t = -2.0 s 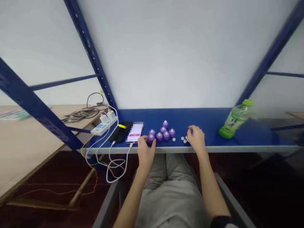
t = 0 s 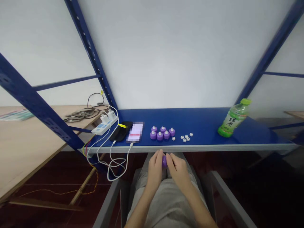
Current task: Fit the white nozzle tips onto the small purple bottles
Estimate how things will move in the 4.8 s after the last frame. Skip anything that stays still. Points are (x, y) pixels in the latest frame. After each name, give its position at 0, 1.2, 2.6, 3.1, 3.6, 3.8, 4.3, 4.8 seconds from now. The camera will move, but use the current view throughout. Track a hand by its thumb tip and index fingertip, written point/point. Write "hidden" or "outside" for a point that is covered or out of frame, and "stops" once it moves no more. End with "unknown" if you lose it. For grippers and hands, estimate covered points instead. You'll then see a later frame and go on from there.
small purple bottle: (164, 161) (138, 149) (157, 135) stops
small purple bottle: (166, 135) (166, 135) (166, 135) (166, 135) (166, 135) (166, 135) (167, 134) (163, 141)
left hand: (162, 150)/(164, 160) (135, 142)/(141, 147) (155, 139)/(154, 136) (153, 152)/(156, 146) (153, 152)/(157, 147) (153, 152)/(157, 147) (153, 152)/(157, 147) (160, 151)/(157, 143)
right hand: (168, 156)/(168, 167) (186, 148)/(188, 144) (188, 136)/(188, 133) (181, 139)/(183, 140) (179, 139)/(179, 138) (179, 135)/(179, 135) (168, 131)/(165, 130) (164, 140)/(162, 137)

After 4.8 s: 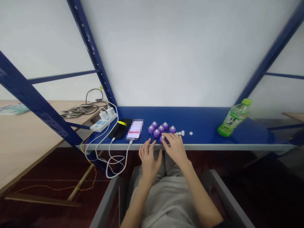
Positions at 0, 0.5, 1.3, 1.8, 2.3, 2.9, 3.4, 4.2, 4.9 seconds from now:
small purple bottle: (162, 139) (163, 143) (166, 151) (172, 156) (169, 152) (167, 152) (171, 152) (165, 152) (170, 153)
left hand: (159, 150)/(156, 142) (163, 148)/(162, 142) (164, 149)/(165, 146) (171, 153)/(171, 152) (168, 151)/(167, 148) (166, 150)/(166, 148) (172, 157)/(171, 150) (163, 147)/(166, 155) (171, 153)/(171, 152)
right hand: (164, 139)/(161, 136) (166, 142)/(162, 141) (175, 154)/(174, 150) (177, 152)/(177, 150) (178, 151)/(181, 165) (174, 155)/(172, 152) (177, 150)/(172, 151) (173, 156)/(169, 151) (178, 154)/(172, 152)

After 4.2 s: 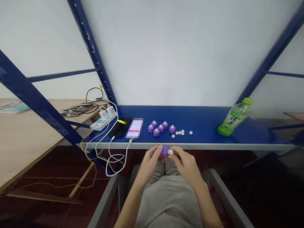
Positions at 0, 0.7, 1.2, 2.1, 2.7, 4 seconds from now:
small purple bottle: (164, 151) (169, 152) (169, 152) (168, 151) (170, 153) (170, 159)
left hand: (162, 146)/(165, 154) (170, 152)/(170, 151) (167, 156)/(170, 148) (169, 154)/(168, 148) (172, 158)/(169, 151) (169, 154)/(166, 162)
right hand: (171, 155)/(168, 150) (177, 153)/(171, 151) (178, 153)/(174, 153) (177, 152)/(173, 151) (178, 151)/(174, 151) (174, 154)/(170, 160)

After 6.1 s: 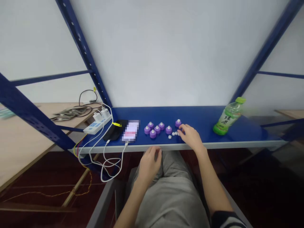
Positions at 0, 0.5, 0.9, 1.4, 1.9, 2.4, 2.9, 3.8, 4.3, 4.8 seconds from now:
small purple bottle: (169, 130) (168, 129) (169, 128) (161, 135) (154, 151) (160, 153) (160, 153) (160, 156) (161, 159) (162, 156)
white nozzle tip: hidden hidden hidden hidden (182, 143) (178, 147) (168, 151) (168, 157) (167, 159) (168, 156)
left hand: (159, 151)/(161, 151) (170, 128)/(166, 127) (170, 128)/(167, 127) (162, 138)/(158, 131) (157, 153)/(153, 146) (167, 158)/(159, 147) (165, 156)/(159, 147) (162, 157)/(162, 154) (159, 152)/(161, 159) (164, 154)/(162, 156)
right hand: (179, 130)/(179, 130) (178, 133)/(178, 132) (178, 132)/(176, 131) (180, 131)/(175, 129) (182, 143)/(180, 139) (178, 150)/(178, 146) (171, 154)/(167, 150) (172, 159)/(167, 157) (169, 161)/(164, 159) (170, 155)/(166, 156)

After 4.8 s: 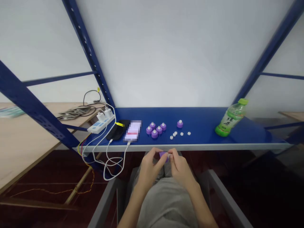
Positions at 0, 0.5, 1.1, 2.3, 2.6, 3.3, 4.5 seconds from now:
left hand: (165, 154)/(163, 155) (164, 152)/(163, 145) (167, 153)/(167, 154) (170, 160)/(165, 151) (172, 161)/(166, 151) (169, 159)/(165, 150) (170, 158)/(167, 149)
right hand: (171, 155)/(167, 156) (171, 154)/(167, 152) (173, 153)/(170, 154) (173, 154)/(171, 154) (174, 153)/(172, 154) (174, 154)/(172, 154) (173, 151)/(171, 151)

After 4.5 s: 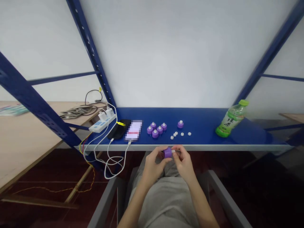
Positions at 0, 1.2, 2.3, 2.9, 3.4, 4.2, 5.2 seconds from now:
small purple bottle: (155, 134) (155, 134) (155, 134) (155, 134) (155, 134) (155, 134) (167, 153)
small purple bottle: (168, 153) (170, 155) (171, 157) (181, 130) (185, 128) stops
white nozzle tip: (173, 151) hidden (176, 156) (182, 136) (185, 125) stops
white nozzle tip: (182, 134) (182, 134) (182, 134) (182, 134) (182, 134) hidden (175, 151)
left hand: (170, 158)/(167, 149) (168, 159)/(171, 153) (173, 161)/(168, 155) (165, 155)/(166, 152) (156, 149)/(156, 149) (158, 136)/(153, 134) (169, 156)/(168, 148)
right hand: (173, 151)/(172, 151) (171, 154)/(171, 152) (176, 150)/(174, 154) (186, 130)/(184, 129) (183, 128)/(183, 128) (181, 144)/(181, 144) (177, 153)/(175, 170)

